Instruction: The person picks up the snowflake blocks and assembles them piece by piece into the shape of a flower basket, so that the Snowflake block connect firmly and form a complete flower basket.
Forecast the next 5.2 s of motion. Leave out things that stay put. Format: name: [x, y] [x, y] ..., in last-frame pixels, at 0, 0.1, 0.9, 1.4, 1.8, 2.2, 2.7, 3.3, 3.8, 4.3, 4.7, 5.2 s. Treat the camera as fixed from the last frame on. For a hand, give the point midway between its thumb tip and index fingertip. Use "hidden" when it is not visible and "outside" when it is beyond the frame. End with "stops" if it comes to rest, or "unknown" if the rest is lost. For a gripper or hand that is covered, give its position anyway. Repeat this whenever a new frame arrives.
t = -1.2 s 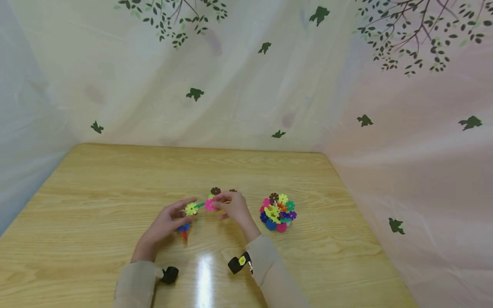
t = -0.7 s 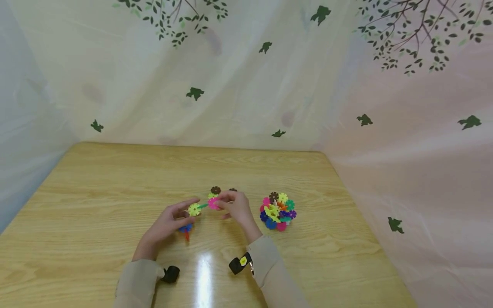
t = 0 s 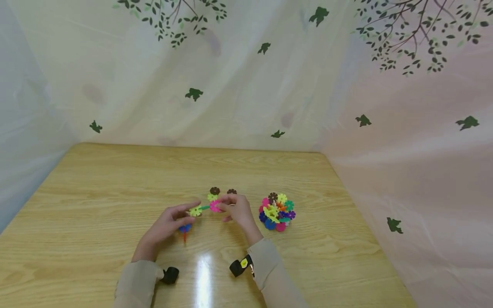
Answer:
multicolored snowflake block chain: [195, 212] [195, 213] [193, 211] [192, 211] [192, 209] [196, 208] [193, 213] [187, 216] [179, 213] stops
pink snowflake block: [216, 206] [215, 207] [211, 212] [208, 215] [208, 212] [214, 210] [210, 212] [205, 213] [198, 209] stops
brown snowflake block: [215, 191] [215, 191] [215, 191] [215, 191] [215, 191] [215, 191] [215, 191] [215, 191] [215, 191] [213, 192] [213, 196] [211, 201]
left hand: [199, 210] [199, 210] [198, 208] [199, 210] [199, 207] [194, 200] [196, 203] [202, 212] [195, 208] stops
right hand: [218, 202] [218, 202] [214, 211] [211, 215] [211, 210] [217, 206] [213, 208] [210, 209] [218, 196] [216, 193] [214, 197] [213, 199]

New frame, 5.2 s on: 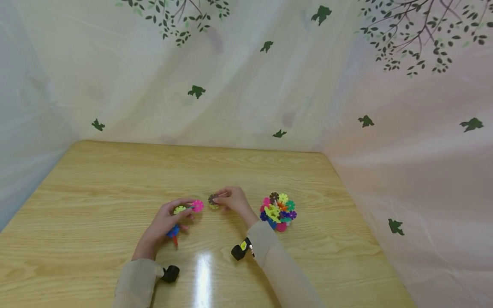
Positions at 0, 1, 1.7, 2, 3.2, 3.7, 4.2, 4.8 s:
brown snowflake block: [213, 199] [207, 209] [211, 210] [212, 211] [212, 209] [206, 204] stops
right hand: [215, 198] [211, 209] [214, 209] [215, 210] [215, 207] [215, 203] [216, 208] [217, 208]

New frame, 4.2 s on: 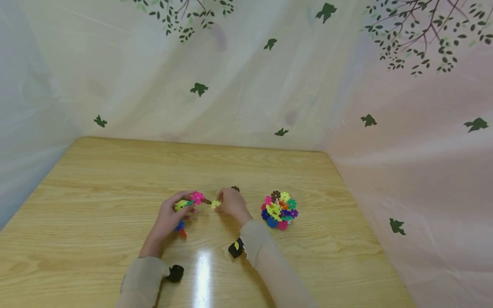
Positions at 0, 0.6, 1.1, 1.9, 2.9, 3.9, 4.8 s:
brown snowflake block: [235, 189] [235, 189] [235, 189] [235, 189] [235, 189] [234, 190] [226, 199]
right hand: [217, 205] [219, 206] [218, 207] [218, 209] [224, 206] [235, 190] [231, 198]

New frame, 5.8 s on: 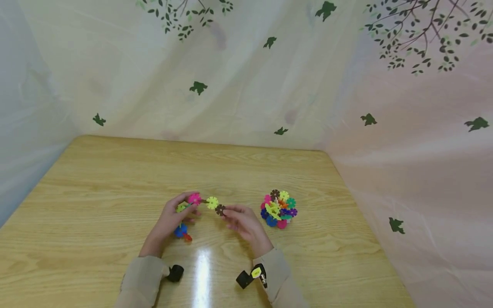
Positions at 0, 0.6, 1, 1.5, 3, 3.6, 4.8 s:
multicolored snowflake block chain: [182, 208] [187, 225] [189, 228] [188, 226] [189, 228] [189, 228] [188, 214]
pink snowflake block: [195, 199] [194, 206] [194, 209] [193, 208] [198, 210] [199, 210] [201, 205]
left hand: [200, 199] [203, 203] [204, 205] [204, 205] [210, 210] [211, 211] [206, 203]

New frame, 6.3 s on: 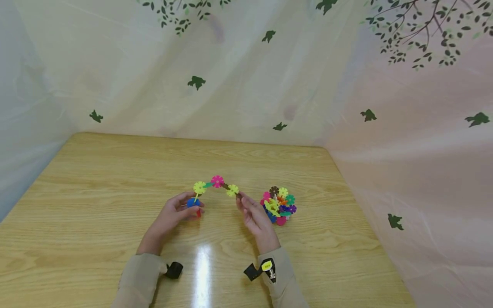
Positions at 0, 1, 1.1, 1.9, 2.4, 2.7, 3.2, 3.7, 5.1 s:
multicolored snowflake block chain: [200, 187] [197, 183] [198, 184] [201, 185] [201, 185] [201, 185] [200, 185] [198, 189] [192, 205]
pink snowflake block: [217, 181] [216, 183] [217, 184] [219, 186] [219, 187] [219, 187] [219, 186] [216, 189] [208, 198]
brown snowflake block: [226, 186] [222, 191] [223, 192] [224, 195] [224, 195] [224, 195] [223, 195] [221, 197] [217, 202]
yellow snowflake block: [233, 191] [226, 197] [227, 198] [227, 201] [227, 201] [227, 201] [226, 201] [225, 203] [223, 205]
brown snowflake block: [239, 196] [229, 205] [229, 206] stops
left hand: [199, 200] [192, 191] [193, 192] [193, 193] [194, 193] [195, 193] [195, 194] [195, 192] [203, 201]
right hand: [242, 195] [232, 203] [232, 204] [228, 206] stops

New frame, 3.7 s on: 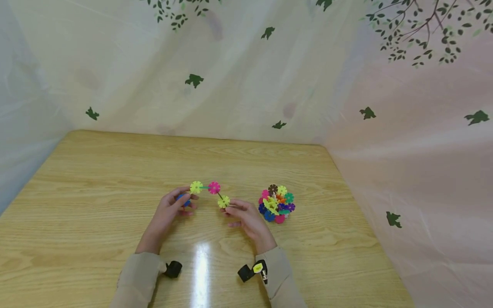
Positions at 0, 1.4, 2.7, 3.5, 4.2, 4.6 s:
multicolored snowflake block chain: [196, 187] [190, 203] [194, 204] [192, 210] [187, 214] [189, 215]
pink snowflake block: [214, 187] [207, 197] [211, 199] [208, 203] [201, 206] [203, 207]
brown snowflake block: [220, 196] [215, 201] [219, 202] [217, 205] [210, 209] [212, 209]
yellow snowflake block: [223, 202] [221, 203] [226, 205] [224, 207] [217, 210] [219, 210]
left hand: [193, 191] [201, 200] [206, 202] [207, 205] stops

